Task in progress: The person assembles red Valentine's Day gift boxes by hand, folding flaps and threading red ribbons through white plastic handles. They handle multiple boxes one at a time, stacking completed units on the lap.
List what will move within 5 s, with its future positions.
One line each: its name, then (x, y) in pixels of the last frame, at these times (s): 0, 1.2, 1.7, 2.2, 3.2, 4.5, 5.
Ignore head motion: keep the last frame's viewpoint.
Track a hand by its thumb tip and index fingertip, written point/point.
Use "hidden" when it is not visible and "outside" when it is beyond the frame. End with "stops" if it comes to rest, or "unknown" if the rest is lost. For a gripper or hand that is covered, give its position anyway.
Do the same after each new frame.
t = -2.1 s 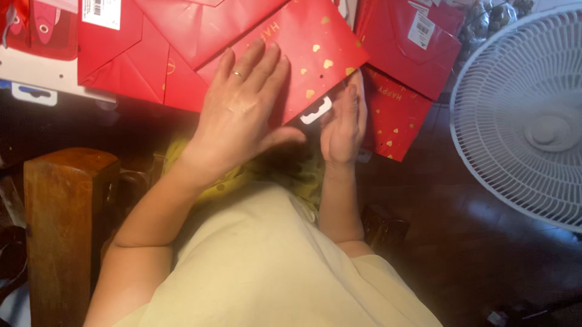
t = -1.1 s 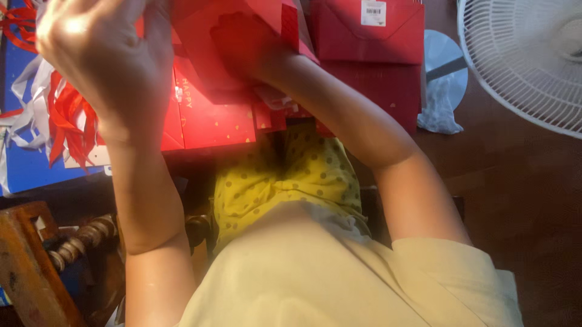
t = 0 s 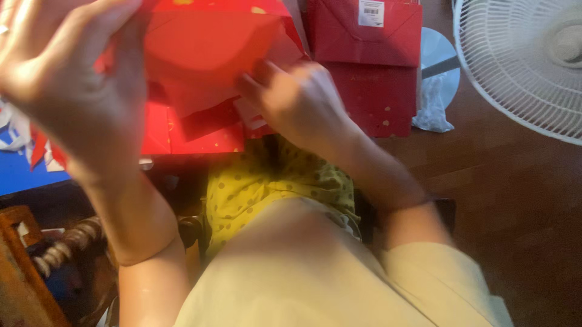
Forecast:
red Valentine's gift bag: (214, 55) (120, 1) (96, 43) (133, 54) (303, 41) (308, 33) (308, 33)
red Valentine's gift bag: (173, 134) (173, 134) (173, 134) (173, 134) (173, 134) (9, 32) (47, 24)
red ribbon handle: hidden hidden hidden hidden (127, 48) (119, 23) (138, 20)
left hand: (146, 41)/(131, 12) (206, 12)/outside outside (25, 21)/outside (236, 51)/(234, 15) (125, 39)/(116, 42) (134, 35)/(132, 42)

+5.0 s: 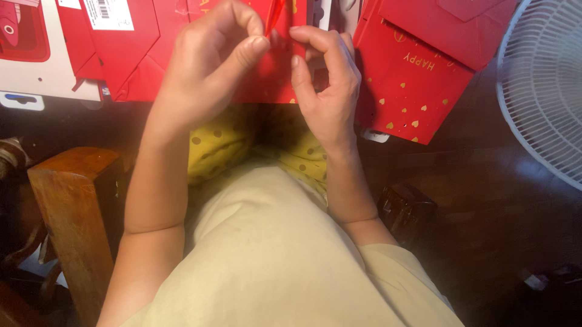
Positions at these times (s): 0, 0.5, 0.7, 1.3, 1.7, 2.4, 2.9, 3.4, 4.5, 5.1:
red Valentine's gift bag: (186, 41) (215, 63) (195, 51) (199, 34) (191, 28) (188, 18) (184, 17) (186, 26) (180, 21) (188, 29)
red ribbon handle: (276, 18) (243, 31) (248, 14) (254, 1) (257, 4) (256, 1) (254, 0) (254, 5) hidden (275, 4)
left hand: (266, 41)/(255, 44) (232, 4)/outside (273, 67)/(277, 45) (277, 45)/(273, 39) (272, 48)/(267, 44) (275, 52)/(270, 36) (276, 52)/(270, 35) (275, 57)/(269, 41) outside (245, 18)/outside
right hand: (296, 61)/(299, 38) (308, 58)/(312, 24) (313, 56)/(324, 35) (320, 54)/(314, 41) (295, 60)/(296, 46) (303, 57)/(304, 50) (301, 53)/(306, 48) (300, 57)/(304, 41) (307, 43)/(310, 21) (306, 61)/(312, 46)

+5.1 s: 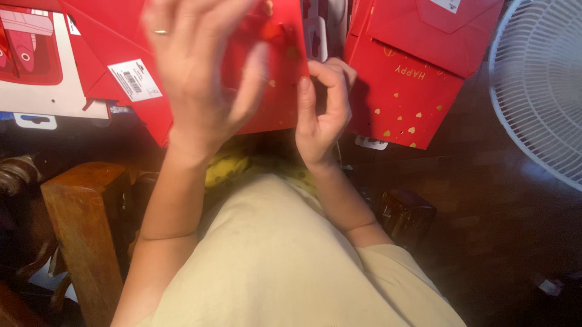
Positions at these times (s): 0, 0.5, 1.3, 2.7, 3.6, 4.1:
red Valentine's gift bag: (200, 59) (191, 59) (180, 56) (126, 70) (175, 81) (165, 65)
red ribbon handle: (271, 34) (235, 41) (169, 14) hidden hidden hidden
left hand: (246, 46)/(238, 3) (247, 28)/(238, 31) (249, 41)/(239, 35) (122, 71)/(85, 28) (92, 160)/(114, 136) (258, 86)/(240, 75)
right hand: (300, 79)/(305, 65) (290, 46)/(279, 28) (274, 27)/(275, 19) unknown

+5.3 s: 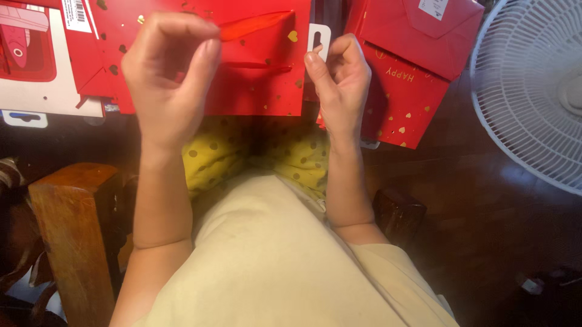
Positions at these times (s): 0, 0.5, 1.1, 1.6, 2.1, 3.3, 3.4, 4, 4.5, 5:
red Valentine's gift bag: (191, 45) (183, 46) (177, 46) (167, 50) (176, 49) (181, 50) (181, 49) (190, 50) (183, 49) (180, 48)
red ribbon handle: (241, 29) (279, 28) (250, 54) (239, 60) (234, 43) (242, 42) (241, 38) (240, 29) (239, 21) (242, 12)
left hand: (210, 40)/(201, 35) (277, 74)/(272, 47) (260, 67)/(241, 50) (250, 65)/(234, 51) (256, 72)/(250, 54) (240, 63)/(242, 46) (238, 61)/(237, 39) unknown
right hand: (310, 55)/(322, 62) (322, 54)/(311, 51) (284, 62)/(275, 42) (272, 69)/(272, 58) (279, 72)/(295, 69) (288, 67)/(288, 49) (292, 64)/(293, 44) (298, 47)/(300, 51) (280, 58)/(294, 52) (286, 25)/outside

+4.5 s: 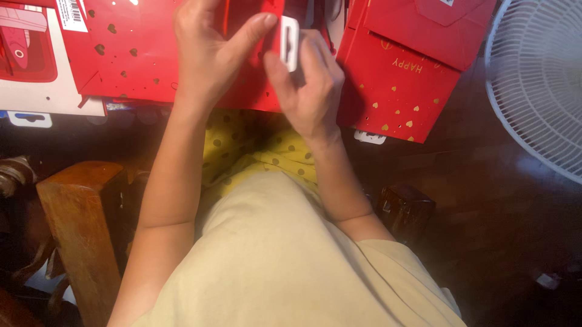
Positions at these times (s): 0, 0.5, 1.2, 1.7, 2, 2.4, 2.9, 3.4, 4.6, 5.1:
red Valentine's gift bag: (173, 45) (171, 44) (167, 39) (172, 42) (173, 42) (181, 33) (170, 29) (160, 25) (238, 7) (240, 13)
red ribbon handle: (232, 14) (235, 3) outside outside outside (245, 19) outside hidden hidden hidden
left hand: (262, 8)/outside (251, 2)/outside (254, 1)/outside outside outside (246, 19)/(242, 5) outside (55, 22)/outside (184, 116)/(125, 78) (183, 44)/(164, 37)
right hand: (274, 52)/(290, 45) (281, 16)/outside (282, 10)/(281, 1) (285, 18)/(285, 8) outside (256, 15)/(261, 7) unknown

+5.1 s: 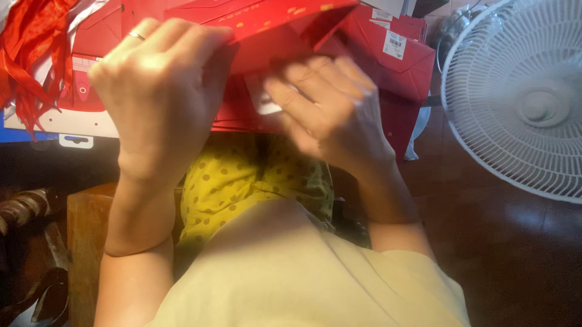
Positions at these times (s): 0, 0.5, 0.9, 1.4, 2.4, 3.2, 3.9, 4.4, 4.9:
red Valentine's gift bag: (264, 32) (287, 46) (260, 39) (266, 55) (281, 53) (221, 8) (216, 17) (231, 42) (255, 93)
left hand: (228, 49)/(218, 43) (249, 46)/(256, 41) outside/(182, 24) (210, 1)/outside (216, 8)/outside (296, 86)/(292, 58) (281, 44)/(283, 18) (182, 41)/outside (205, 58)/outside
right hand: (278, 114)/(272, 83) (255, 47)/(260, 45) (227, 33)/(229, 30) (237, 32)/(234, 25) unknown

